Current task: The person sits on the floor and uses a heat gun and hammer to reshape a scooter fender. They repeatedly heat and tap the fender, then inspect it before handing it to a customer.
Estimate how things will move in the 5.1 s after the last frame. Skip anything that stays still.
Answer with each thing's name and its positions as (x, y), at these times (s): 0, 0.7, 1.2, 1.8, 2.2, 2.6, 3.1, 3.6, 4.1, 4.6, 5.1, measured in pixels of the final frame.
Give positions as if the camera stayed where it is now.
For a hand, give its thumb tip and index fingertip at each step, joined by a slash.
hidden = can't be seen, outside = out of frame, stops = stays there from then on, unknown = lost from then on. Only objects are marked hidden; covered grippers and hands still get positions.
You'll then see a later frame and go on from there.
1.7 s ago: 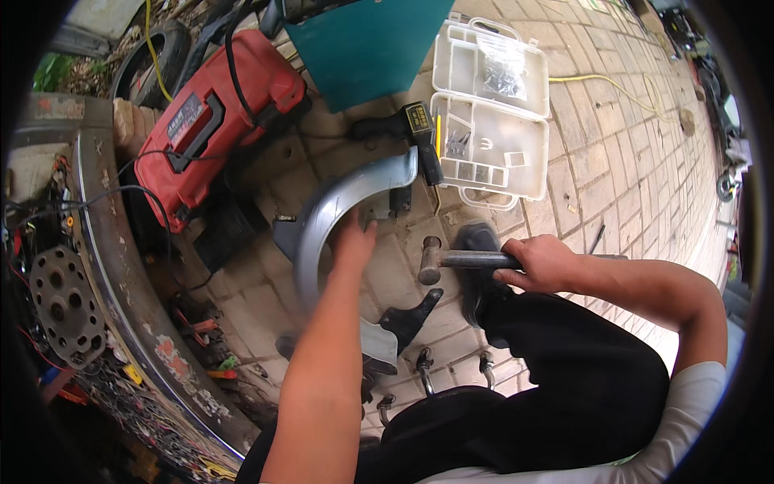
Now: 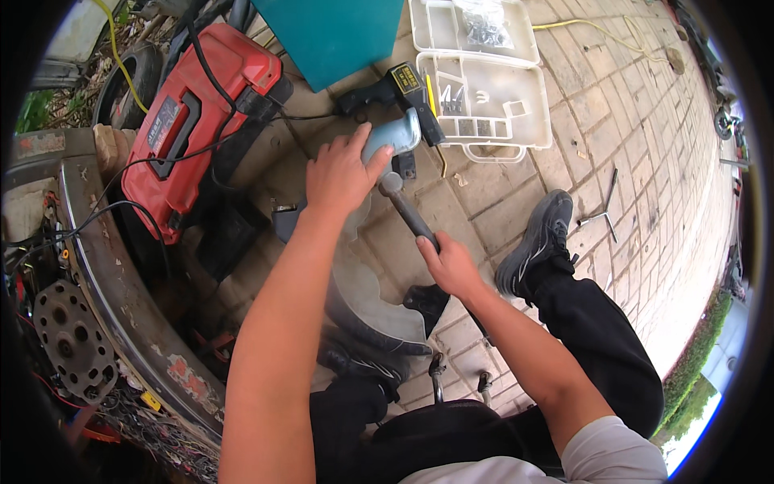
silver scooter fender: (345, 269) (345, 269) (348, 264) (346, 263) (347, 265) (345, 265) (347, 266) (346, 263) (344, 261) (342, 252) (337, 235)
hammer: (429, 244) (433, 258) (417, 248) (419, 237) (420, 240) (411, 245) (413, 244) (426, 252) (410, 247) stops
right hand: (419, 241)/(434, 252) (424, 259)/(441, 265) (409, 254)/(427, 260) (410, 241)/(427, 249) (411, 243)/(427, 252) (403, 248)/(421, 254) (403, 248)/(423, 254) (417, 260)/(436, 266) (403, 254)/(422, 259) stops

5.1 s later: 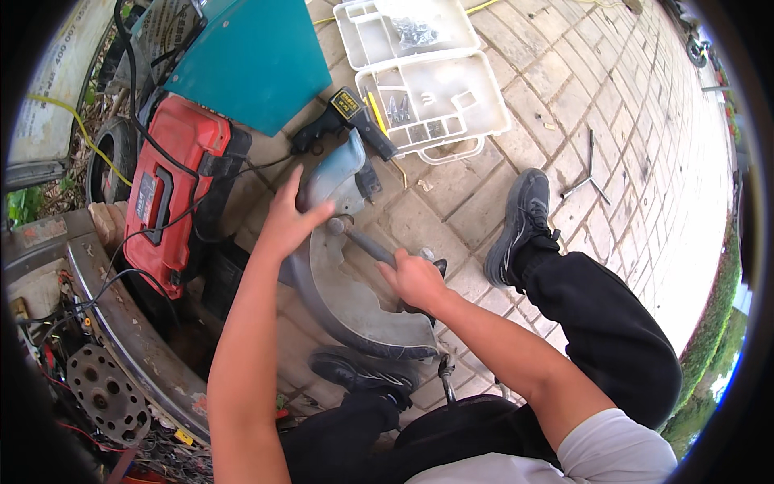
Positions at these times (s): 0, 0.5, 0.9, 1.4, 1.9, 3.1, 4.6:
silver scooter fender: (317, 264) (306, 280) (301, 280) (306, 274) (304, 272) (309, 271) (297, 260)
hammer: (387, 257) (367, 272) (372, 277) (382, 280) (387, 261) (427, 261) (474, 254)
left hand: (328, 205)/(303, 166) (301, 261)/(283, 204) (307, 258)/(282, 207) (310, 248)/(289, 201) (317, 238)/(297, 191) (319, 242)/(296, 195) unknown
right hand: (380, 265)/(401, 266) (360, 280)/(381, 277) (363, 284)/(384, 283) (375, 285)/(394, 286) (379, 266)/(398, 270) (418, 263)/(429, 277) (318, 239)/(322, 242)

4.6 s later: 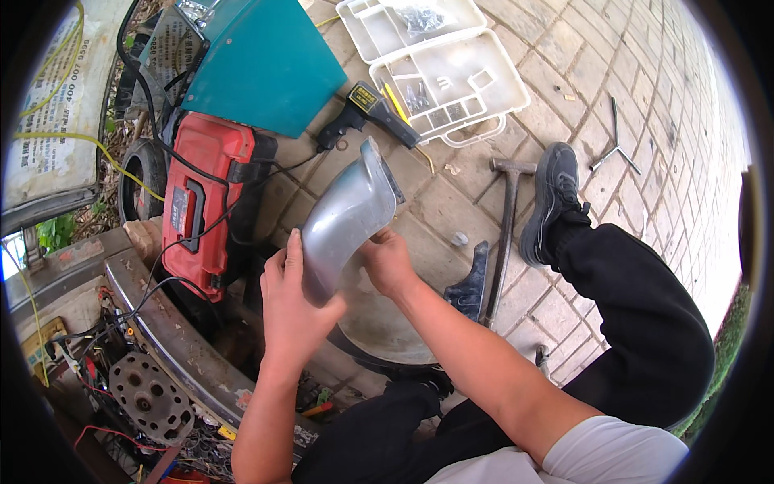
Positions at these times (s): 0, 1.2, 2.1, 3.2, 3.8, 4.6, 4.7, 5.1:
silver scooter fender: (333, 254) (348, 268) (329, 400) (314, 374) (274, 396) (316, 320) (340, 305) (364, 270)
black plastic bracket: (469, 288) (469, 288) (469, 288) (469, 288) (450, 294) (562, 126) (566, 136) (564, 136)
right hand: (351, 232)/(356, 235) (379, 243)/(386, 252) (389, 317)/(395, 335) (370, 280)/(368, 274) (442, 260)/(450, 255) (586, 143)/(579, 146) (594, 157)/(589, 159) (491, 123)/(486, 124)

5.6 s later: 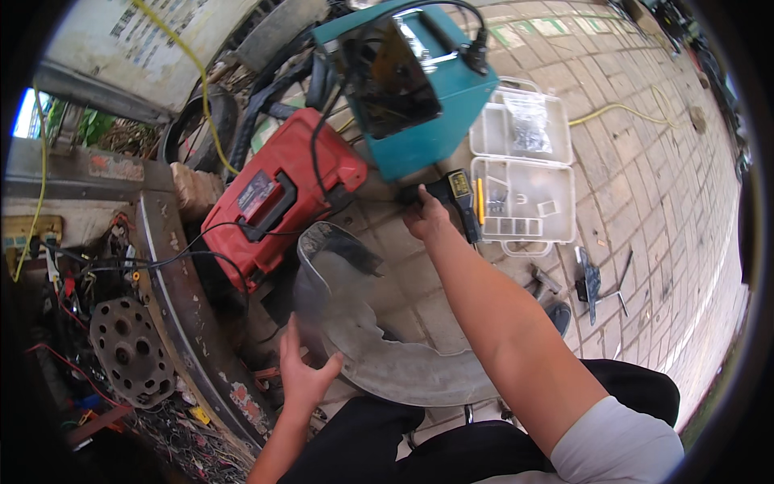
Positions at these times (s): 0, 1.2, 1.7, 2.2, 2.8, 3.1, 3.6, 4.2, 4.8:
silver scooter fender: (345, 339) hidden outside (210, 465) (223, 324) (235, 294) (253, 278) (250, 244) (252, 242)
black heat gun with yellow label: (452, 190) (504, 234) (672, 405) outside (354, 284) (352, 266) (361, 258) (386, 235) (400, 215)
right hand: (419, 183)/(416, 194) (473, 262)/(467, 258) outside/(597, 483) outside (382, 322)/(359, 284) (377, 296)/(359, 258) (383, 286)/(364, 243) (396, 268)/(372, 220) (394, 249)/(374, 208)

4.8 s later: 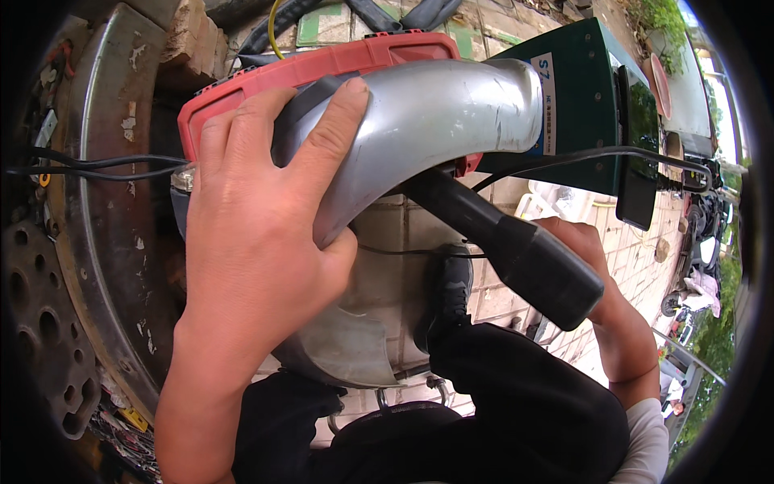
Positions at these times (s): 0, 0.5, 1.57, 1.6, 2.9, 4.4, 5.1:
silver scooter fender: (345, 212) (346, 209) (306, 287) (307, 286) (305, 286) (309, 272) (312, 271)
black heat gun with yellow label: (526, 254) (521, 267) (525, 229) (525, 229) (525, 221) stops
left hand: (296, 216)/(356, 95) (297, 219)/(352, 91) (298, 181)/(362, 66) (298, 180)/(363, 66) (299, 180)/(361, 62) (293, 177)/(357, 59) (291, 177)/(359, 60)
right hand: (519, 296)/(516, 238) (492, 308)/(497, 261) (510, 289)/(510, 268) (510, 289)/(509, 267) (515, 280)/(510, 256) (515, 282)/(514, 234) (520, 278)/(522, 247)

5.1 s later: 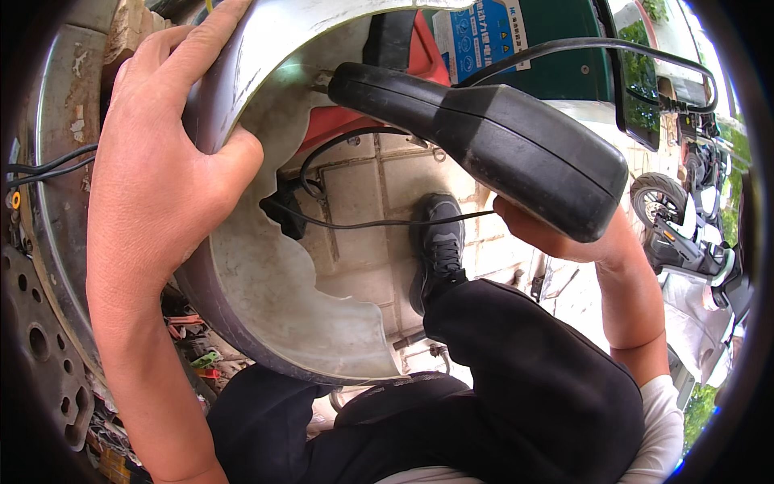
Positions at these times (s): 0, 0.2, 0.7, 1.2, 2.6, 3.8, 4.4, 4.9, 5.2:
black heat gun with yellow label: (502, 139) (502, 139) (502, 134) (507, 129) (507, 121) (500, 117) (500, 111) (496, 113) (495, 122)
right hand: (508, 216)/(504, 177) (508, 213)/(505, 177) (509, 211)/(499, 158) (508, 217)/(503, 145) (506, 211)/(502, 153) (514, 219)/(506, 154) (504, 213)/(493, 153) (495, 223)/(487, 162) (495, 229)/(485, 166)

